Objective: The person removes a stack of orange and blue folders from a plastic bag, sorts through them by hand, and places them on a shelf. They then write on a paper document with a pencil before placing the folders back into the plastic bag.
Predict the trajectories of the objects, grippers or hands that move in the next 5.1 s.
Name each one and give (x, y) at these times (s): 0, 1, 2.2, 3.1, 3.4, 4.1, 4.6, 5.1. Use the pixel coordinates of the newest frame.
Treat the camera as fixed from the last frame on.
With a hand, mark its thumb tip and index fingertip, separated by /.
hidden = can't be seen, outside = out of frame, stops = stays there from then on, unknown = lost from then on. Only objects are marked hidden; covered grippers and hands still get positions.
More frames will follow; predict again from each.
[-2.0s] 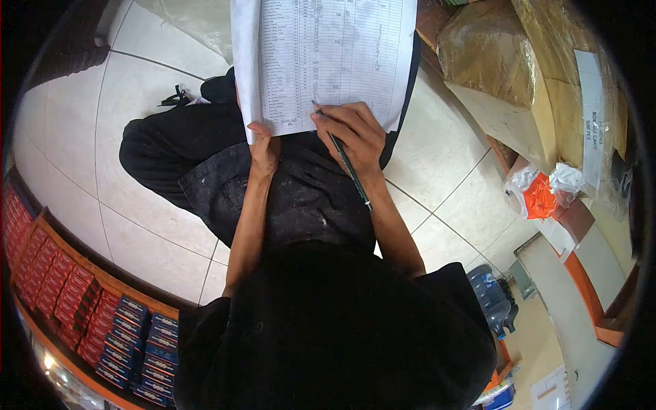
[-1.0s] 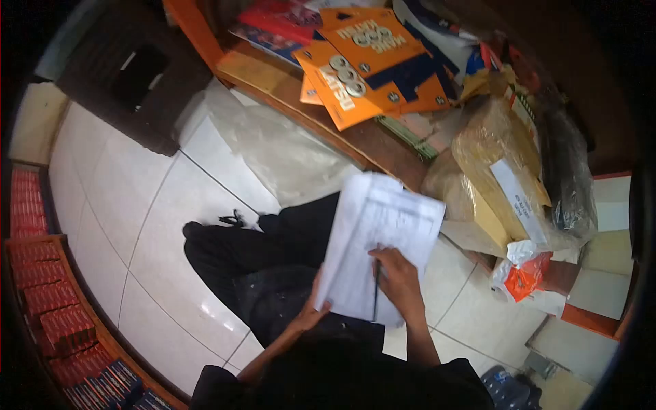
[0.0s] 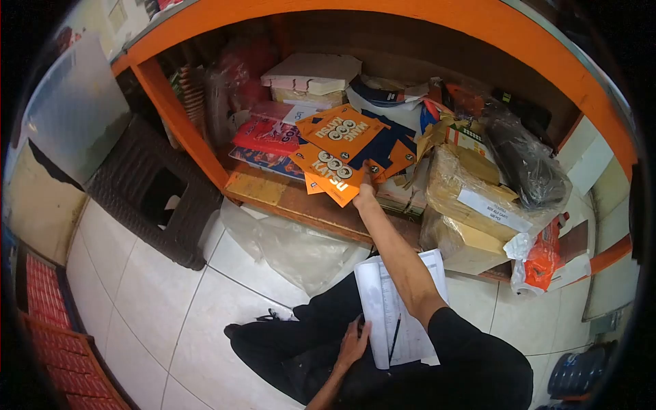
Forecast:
stack of orange and blue folders: (348, 151) (350, 151) (264, 234) (267, 282) (272, 274) (269, 276) (272, 284) (374, 199)
left hand: (368, 325)/(359, 318) (300, 149)/(284, 156) (251, 276)/(238, 264) (258, 289)/(243, 273) (264, 284)/(243, 268) (233, 270)/(238, 268) (235, 278)/(243, 282) (315, 273)/(295, 258)
right hand: (359, 164)/(356, 166) (377, 141)/(393, 137) (301, 235)/(300, 214) (283, 277)/(286, 236) (289, 243)/(294, 231) (283, 245)/(286, 247) (282, 278)/(272, 266) (404, 223)/(409, 212)

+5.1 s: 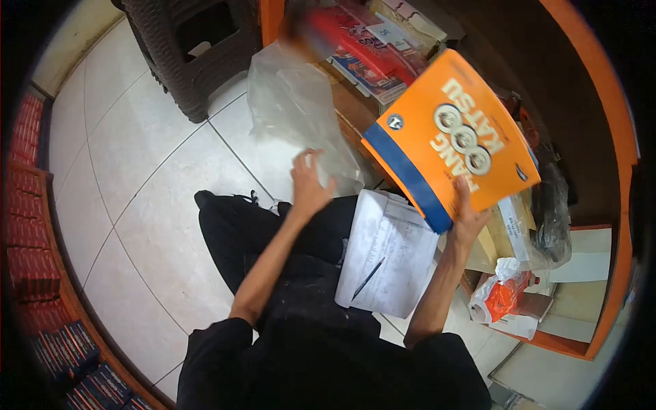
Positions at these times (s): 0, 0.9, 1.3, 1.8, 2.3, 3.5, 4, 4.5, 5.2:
stack of orange and blue folders: (451, 141) (317, 257) (303, 257) (324, 161) (289, 148) (305, 186) stops
translucent plastic bag: (302, 118) (272, 158) (302, 164) (293, 158) (424, 233) (389, 234) (418, 285) (420, 266) (492, 354)
wrapped pack of clear plastic lids: (554, 215) (554, 215) (554, 215) (554, 215) (554, 215) (545, 203) (550, 212) (441, 282) (303, 162)
left hand: (332, 177)/(323, 151) (239, 176)/(241, 160) (280, 144)/(266, 149) (248, 198)/(252, 186) (338, 252)/(343, 243) (328, 182)/(337, 170) (325, 132)/(318, 125) (353, 120)/(330, 114) (375, 219)/(363, 229)
right hand: (462, 179)/(468, 173) (350, 277)/(348, 262) (339, 272)/(334, 260) (326, 183)/(344, 179) (278, 159)/(272, 156) (547, 225)/(549, 240) (555, 260)/(556, 261) (505, 309)/(499, 280) (291, 167)/(303, 160)

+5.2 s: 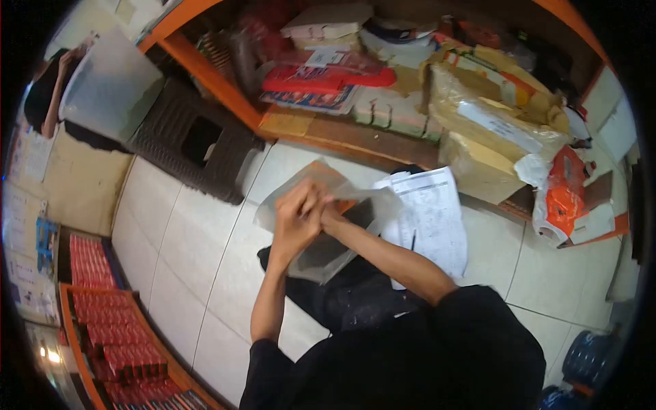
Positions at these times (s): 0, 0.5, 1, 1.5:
translucent plastic bag: (326, 223) (301, 194) (304, 205) (288, 209)
wrapped pack of clear plastic lids: (308, 190) (302, 193) (295, 198) (287, 204)
left hand: (322, 195)/(310, 204) (313, 201)/(296, 205) (316, 227)/(299, 200) (276, 168)/(279, 168)
right hand: (300, 198)/(310, 189) (334, 241)/(311, 219) unknown

